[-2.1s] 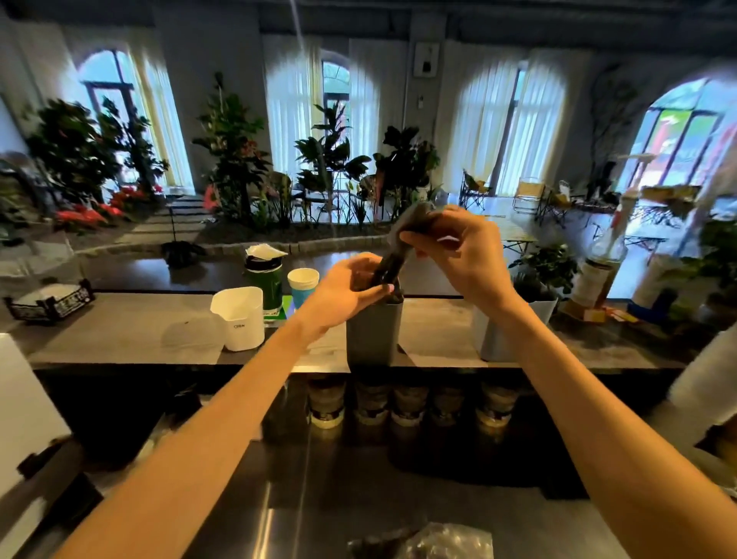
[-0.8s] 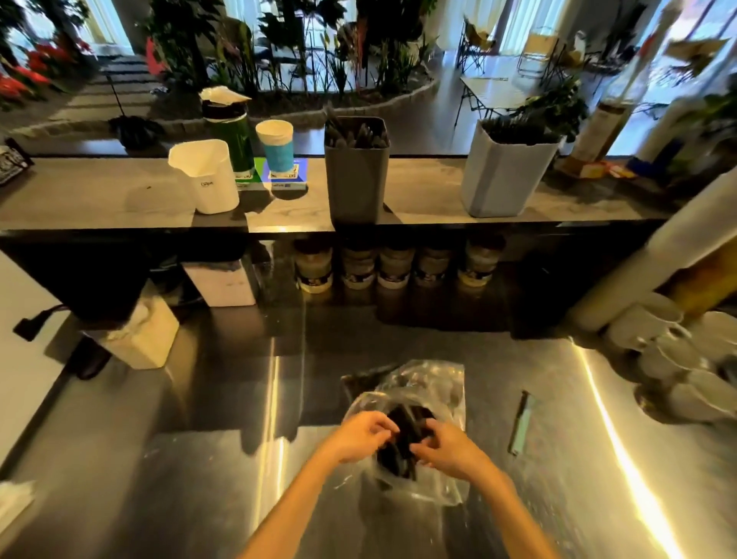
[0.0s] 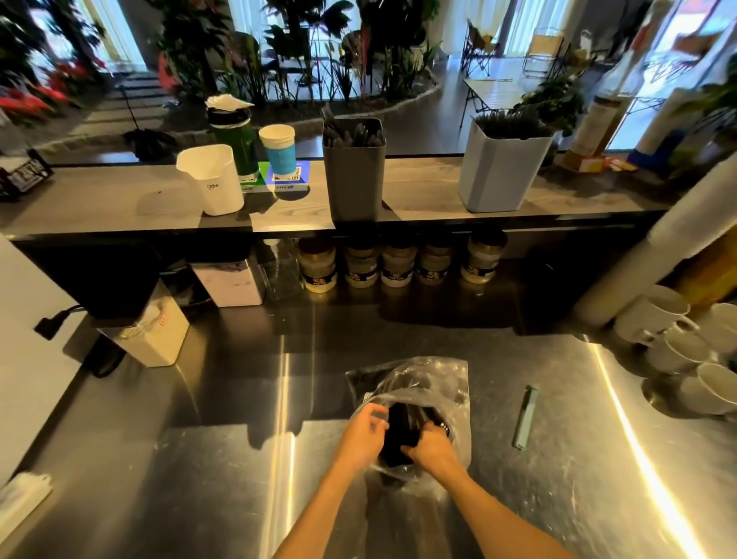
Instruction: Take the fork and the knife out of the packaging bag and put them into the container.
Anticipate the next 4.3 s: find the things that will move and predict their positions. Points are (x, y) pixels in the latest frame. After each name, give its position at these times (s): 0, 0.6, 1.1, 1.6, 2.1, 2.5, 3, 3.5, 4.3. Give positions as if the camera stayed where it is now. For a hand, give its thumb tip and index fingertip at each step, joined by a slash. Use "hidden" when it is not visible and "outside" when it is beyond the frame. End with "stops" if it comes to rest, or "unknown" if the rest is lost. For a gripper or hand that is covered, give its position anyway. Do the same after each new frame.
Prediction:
clear plastic cutlery bag: (412, 421) (418, 427) (419, 436) (419, 436) (419, 436) (419, 436) (419, 436) hidden hidden
black plastic knives: hidden (421, 418) (405, 384) (390, 369) (402, 313) (438, 224) (489, 154) (462, 128) (406, 70)
black plastic fork: hidden (427, 418) (426, 382) (407, 374) (420, 325) (462, 241) (545, 134) (532, 108) hidden
left hand: (379, 427)/(389, 417) (367, 397)/(374, 388) (373, 357)/(393, 369) (393, 367)/(408, 362) (406, 305)/(417, 303) (455, 224)/(461, 220) (506, 124)/(517, 124) (468, 102)/(486, 114) (427, 91)/(435, 76)
right hand: (401, 450)/(423, 433) (435, 430)/(432, 443) (437, 405)/(432, 424) (415, 401)/(403, 416) (421, 352)/(423, 382) (455, 297)/(457, 297) (558, 84)/(562, 69) (541, 81)/(532, 81) (428, 29)/(423, 17)

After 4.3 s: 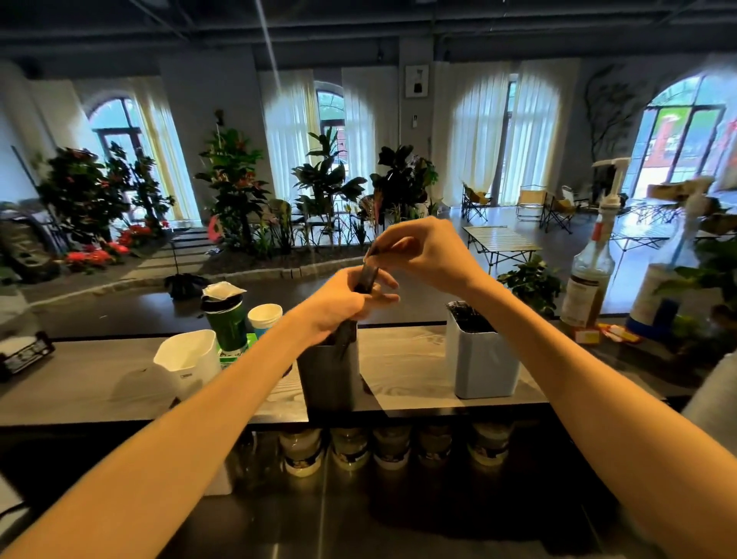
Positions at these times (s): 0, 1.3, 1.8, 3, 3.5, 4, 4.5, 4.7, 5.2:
left hand: (384, 305)/(392, 291) outside outside outside outside outside outside outside outside
right hand: (376, 263)/(372, 252) outside outside outside outside outside outside outside outside

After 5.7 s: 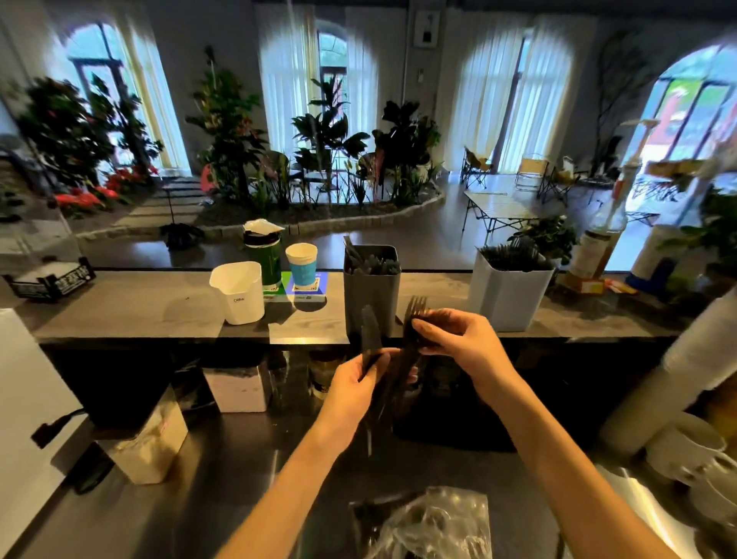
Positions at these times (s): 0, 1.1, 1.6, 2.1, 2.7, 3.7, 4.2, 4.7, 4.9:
clear plastic cutlery bag: (428, 528) hidden hidden hidden hidden outside outside outside outside
black plastic knives: (370, 367) (395, 204) (415, 232) (407, 204) hidden hidden hidden hidden hidden
black plastic forks: (407, 352) (512, 211) hidden hidden hidden hidden hidden hidden hidden
black plastic fork: hidden hidden hidden hidden hidden hidden hidden outside (472, 557)
left hand: (384, 360)/(402, 352) (411, 186)/(415, 201) (429, 209)/(437, 217) (437, 213)/(440, 217) (371, 244)/(375, 233) outside outside (375, 543)/(383, 537) (368, 522)/(380, 537)
right hand: (417, 326)/(415, 319) (512, 189)/(516, 186) (485, 235)/(489, 242) (413, 180)/(413, 176) (392, 247)/(397, 235) outside outside outside outside

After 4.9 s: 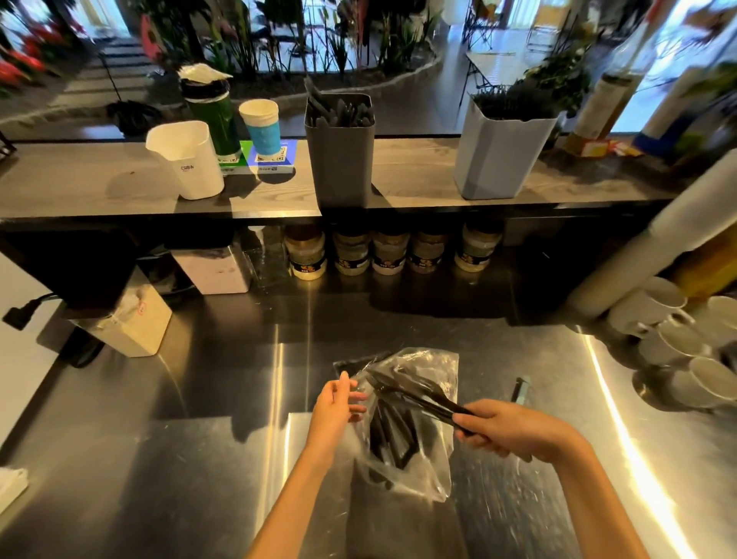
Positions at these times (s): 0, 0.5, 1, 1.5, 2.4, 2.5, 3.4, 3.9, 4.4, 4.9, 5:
clear plastic cutlery bag: (408, 426) (390, 447) (390, 447) (390, 447) (390, 447) (390, 447) (390, 447) (390, 447) hidden hidden hidden
black plastic knives: (424, 405) (390, 375) (362, 387) (371, 376) (348, 371) (348, 365) (346, 306) (340, 169) (340, 38) hidden hidden
black plastic fork: (438, 398) (407, 391) (430, 390) (420, 334) (470, 248) (446, 273) (385, 269) (399, 93) outside (396, 48) (398, 60)
black plastic fork: hidden (376, 383) (352, 373) (370, 359) (464, 268) (443, 286) (389, 275) (403, 100) outside (401, 59) (401, 69)
left hand: (345, 377)/(358, 388) (383, 375)/(401, 369) (360, 367)/(376, 365) (378, 364)/(387, 358) (364, 341)/(373, 362) (362, 333)/(369, 354) (370, 302)/(369, 320) (357, 160)/(362, 162) outside (340, 75)/(342, 60) (348, 47)/(346, 33)
right hand: (452, 417)/(457, 437) (410, 409)/(406, 430) (425, 398)/(412, 409) (390, 345)/(390, 335) (458, 244)/(445, 240) (437, 253)/(420, 253) (353, 273)/(359, 279) (361, 118)/(362, 109) outside (364, 34)/(365, 48) (366, 30)/(354, 57)

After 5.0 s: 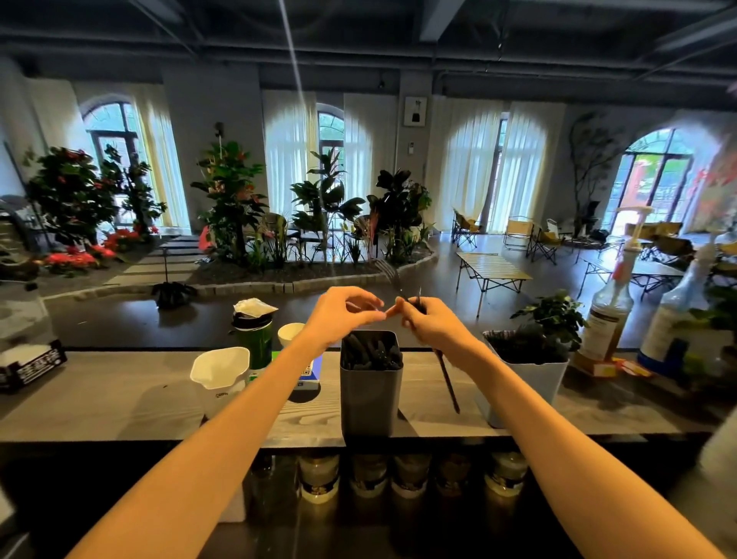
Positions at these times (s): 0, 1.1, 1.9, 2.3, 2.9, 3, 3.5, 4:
black plastic fork: (424, 323) (505, 370) (563, 313) hidden hidden hidden hidden hidden
black plastic fork: (427, 330) (490, 369) (533, 311) (528, 310) hidden hidden hidden hidden
left hand: (384, 317)/(382, 305) (488, 333)/(484, 328) (520, 294)/(527, 287) (514, 278)/(521, 279) (516, 329)/(517, 318) (518, 341)/(522, 335) outside outside
right hand: (397, 302)/(387, 318) (482, 358)/(474, 346) (572, 313)/(574, 277) (554, 338)/(546, 323) (567, 348)/(563, 332) (575, 361)/(573, 348) outside outside

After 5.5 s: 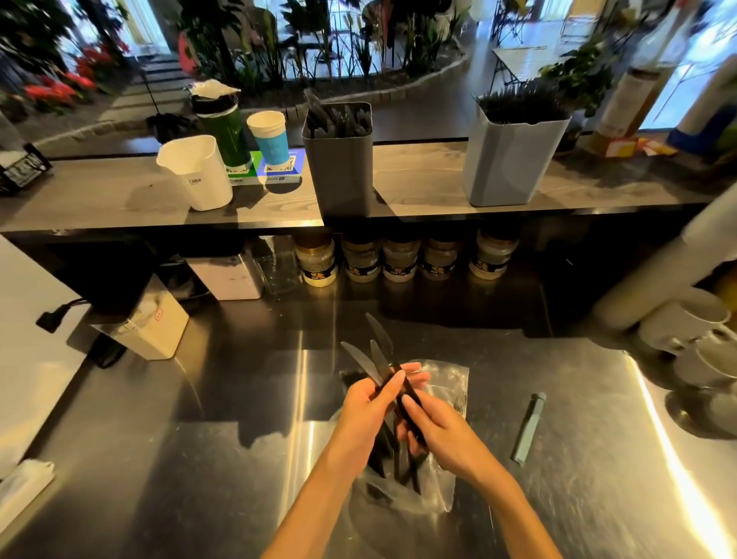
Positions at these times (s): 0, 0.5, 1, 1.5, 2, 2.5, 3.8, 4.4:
clear plastic cutlery bag: (412, 449) (412, 449) (412, 449) (412, 449) (412, 449) (402, 429) (404, 441) (396, 454)
black plastic knives: (394, 390) (371, 359) (353, 188) (343, 43) hidden hidden hidden hidden
bunch of black plastic knives and forks: hidden hidden hidden hidden hidden hidden (426, 448) (383, 410)
left hand: (400, 376)/(415, 368) (372, 309)/(386, 335) (371, 211)/(382, 202) (326, 46)/(336, 39) (327, 193)/(329, 184) (366, 443)/(379, 444) (335, 402)/(350, 405) (322, 364)/(356, 371)
right hand: (404, 398)/(389, 406) (400, 362)/(394, 359) (352, 164)/(352, 162) (339, 8)/outside (371, 183)/(373, 181) (390, 447)/(396, 439) (428, 456)/(430, 468) (389, 435)/(386, 447)

